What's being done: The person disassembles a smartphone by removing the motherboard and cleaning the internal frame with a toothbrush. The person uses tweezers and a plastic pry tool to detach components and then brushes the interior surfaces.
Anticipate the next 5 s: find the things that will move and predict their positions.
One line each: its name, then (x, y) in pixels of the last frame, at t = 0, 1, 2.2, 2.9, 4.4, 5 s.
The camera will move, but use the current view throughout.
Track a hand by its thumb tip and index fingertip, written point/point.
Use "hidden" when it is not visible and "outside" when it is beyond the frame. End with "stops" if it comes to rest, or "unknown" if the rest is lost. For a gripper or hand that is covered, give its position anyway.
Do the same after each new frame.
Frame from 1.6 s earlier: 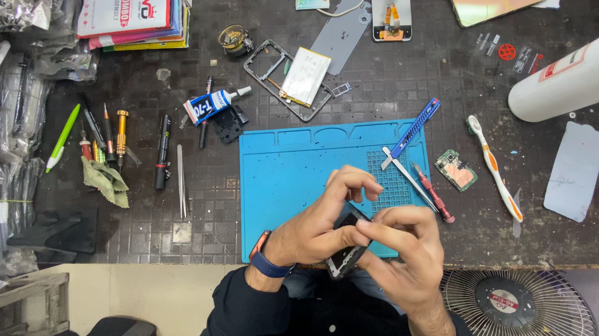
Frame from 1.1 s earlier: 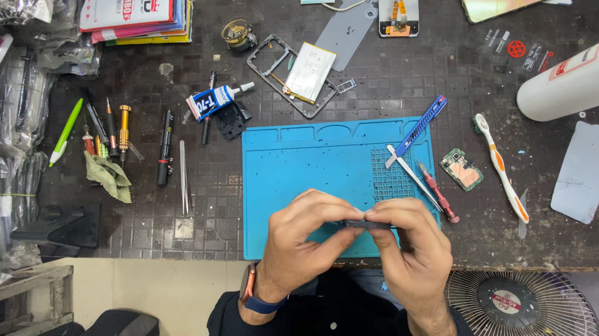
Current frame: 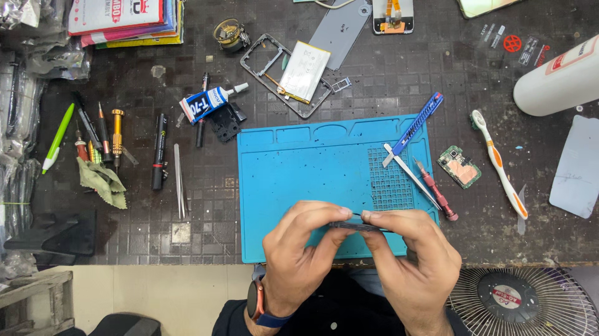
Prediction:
black-edged phone midframe with orange flex cable: (356, 225) (349, 218) (350, 217) (349, 210) (356, 223) (357, 214)
left hand: (350, 226)/(339, 210) (339, 218)/(327, 217) (344, 216)/(330, 215) (341, 203)/(341, 184) (351, 193)/(358, 170) (351, 194)/(353, 171)
right hand: (366, 228)/(378, 214) (361, 223)/(374, 219) (362, 217)/(379, 219) (347, 218)/(369, 218) (357, 224)/(376, 226) (360, 224)/(378, 225)

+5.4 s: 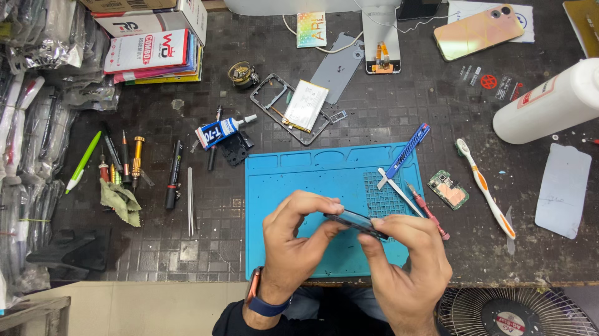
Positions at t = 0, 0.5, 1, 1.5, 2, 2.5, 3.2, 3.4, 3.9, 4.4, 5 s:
black-edged phone midframe with orange flex cable: (357, 222) (352, 221) (349, 222) (345, 226) (345, 227) (345, 213) (349, 234) (341, 238) (354, 234) (355, 238) (360, 275)
left hand: (345, 222)/(333, 208) (342, 223)/(331, 211) (338, 225)/(327, 215) (336, 227)/(323, 225) (340, 227)/(325, 227) (336, 212)/(328, 197) (345, 221)/(349, 197) (342, 217)/(351, 185) (352, 210)/(354, 186) (353, 210)/(357, 185) (339, 242)/(343, 206)
right hand: (361, 232)/(384, 221) (358, 227)/(376, 217) (356, 231)/(373, 223) (353, 231)/(370, 234) (353, 228)/(372, 234) (350, 222)/(369, 218) (349, 260)/(368, 245) (333, 263)/(354, 250) (353, 253)/(374, 242) (358, 246)/(380, 235) (409, 239)/(407, 216)

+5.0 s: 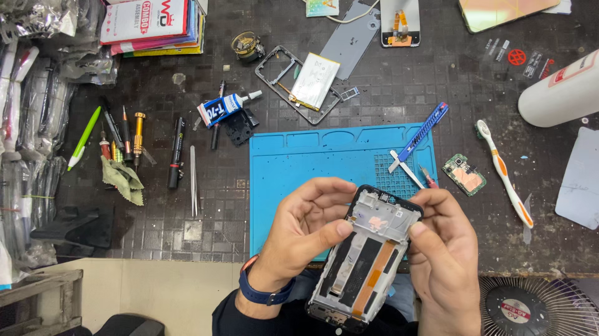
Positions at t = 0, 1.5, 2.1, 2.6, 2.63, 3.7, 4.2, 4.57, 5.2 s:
black-edged phone midframe with orange flex cable: (365, 259) (337, 245) (337, 237) (336, 231) (335, 228) (344, 226) (338, 214) (339, 206) (343, 206)
left hand: (346, 226)/(350, 189) (350, 210)/(381, 209) (325, 198)/(375, 209) (335, 188)/(386, 203) (332, 186)/(383, 200) (334, 208)/(339, 187) (322, 191)/(334, 201) (329, 192)/(342, 200) (333, 196)/(347, 205)
right hand: (418, 224)/(416, 201) (400, 210)/(400, 207) (408, 212)/(410, 213) (409, 211)/(407, 202) (407, 210)/(404, 199) (397, 206)/(386, 195) (353, 265)/(370, 245) (347, 239)/(365, 232) (349, 239)/(367, 229)

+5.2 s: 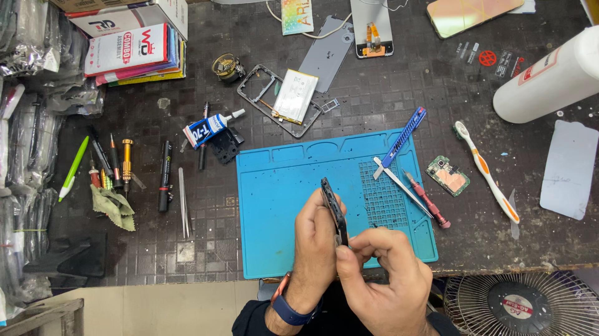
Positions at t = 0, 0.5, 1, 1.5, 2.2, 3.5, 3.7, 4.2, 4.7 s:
black-edged phone midframe with orange flex cable: (335, 215) (324, 220) (329, 207) (340, 204) (341, 207) (341, 228) (342, 222) stops
left hand: (325, 205)/(340, 213) (316, 191)/(326, 204) (321, 193)/(332, 198) (336, 226)/(364, 228) (311, 241)/(314, 284) (332, 213)/(347, 198) (333, 215)/(341, 194) (343, 222)/(336, 210) (350, 228)/(338, 212)
right hand: (342, 248)/(360, 237) (335, 260)/(362, 240) (343, 253)/(363, 243) (353, 231)/(370, 218) (353, 229)/(373, 219) (347, 248)/(366, 238) (342, 247)/(362, 236) (354, 223)/(370, 206) (360, 221)/(373, 209)

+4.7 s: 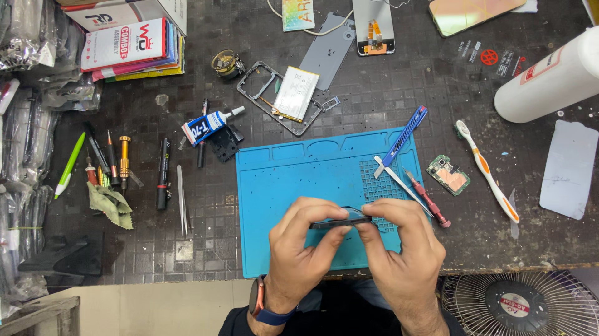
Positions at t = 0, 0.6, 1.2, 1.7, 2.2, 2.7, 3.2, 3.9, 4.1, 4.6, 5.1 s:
black-edged phone midframe with orange flex cable: (343, 218) (344, 218) (345, 219) (351, 228) (351, 224) (347, 225) (346, 210) (355, 214) (354, 217) (351, 222) (348, 223)
left hand: (350, 226)/(338, 211) (341, 223)/(333, 209) (338, 221)/(335, 213) (341, 222)/(337, 218) (342, 221)/(337, 214) (341, 227)/(334, 216) (347, 209)/(338, 203) (347, 216)/(339, 209) (345, 216)/(336, 211) (348, 221)/(335, 222) (348, 224)/(334, 226)
right hand: (360, 220)/(373, 207) (356, 222)/(368, 209) (350, 223)/(365, 214) (356, 225)/(374, 222) (353, 221)/(371, 214) (349, 230)/(364, 221) (355, 209)/(367, 203) (362, 214)/(377, 207) (361, 216)/(375, 211) (361, 226)/(375, 217) (354, 229)/(371, 220)

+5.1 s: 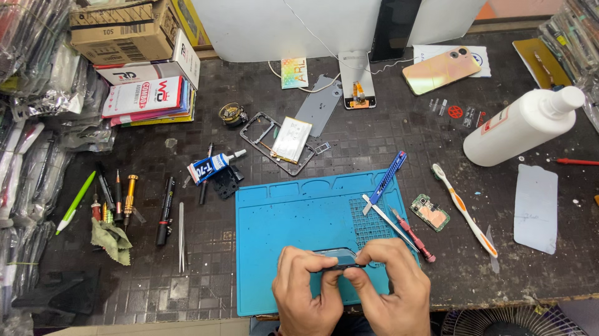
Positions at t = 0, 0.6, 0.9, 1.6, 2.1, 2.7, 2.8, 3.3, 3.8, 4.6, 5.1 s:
black-edged phone midframe with orange flex cable: (341, 260) (340, 254) (319, 242) (310, 263) (315, 262) stops
white and orange toothbrush: (464, 210) (464, 210) (464, 210) (461, 208) (404, 260) (370, 249) (370, 246) (366, 251) (393, 262) (377, 249) (387, 260)
left hand: (341, 262)/(327, 263) (341, 254)/(329, 242) (329, 238)/(327, 206) (334, 249)/(331, 227) (340, 249)/(336, 231) (340, 248)/(337, 231) (340, 249)/(337, 232) (342, 249)/(337, 234) (342, 248)/(338, 236) stops
right hand: (347, 267)/(363, 257) (351, 258)/(366, 252) (336, 246)/(344, 243) (453, 200)/(464, 193) (418, 263)/(407, 274) (377, 252)/(384, 257) (376, 250)/(381, 255) (380, 260)/(385, 264) (391, 260)/(395, 265) (381, 248)/(388, 259) (384, 259)/(391, 269)

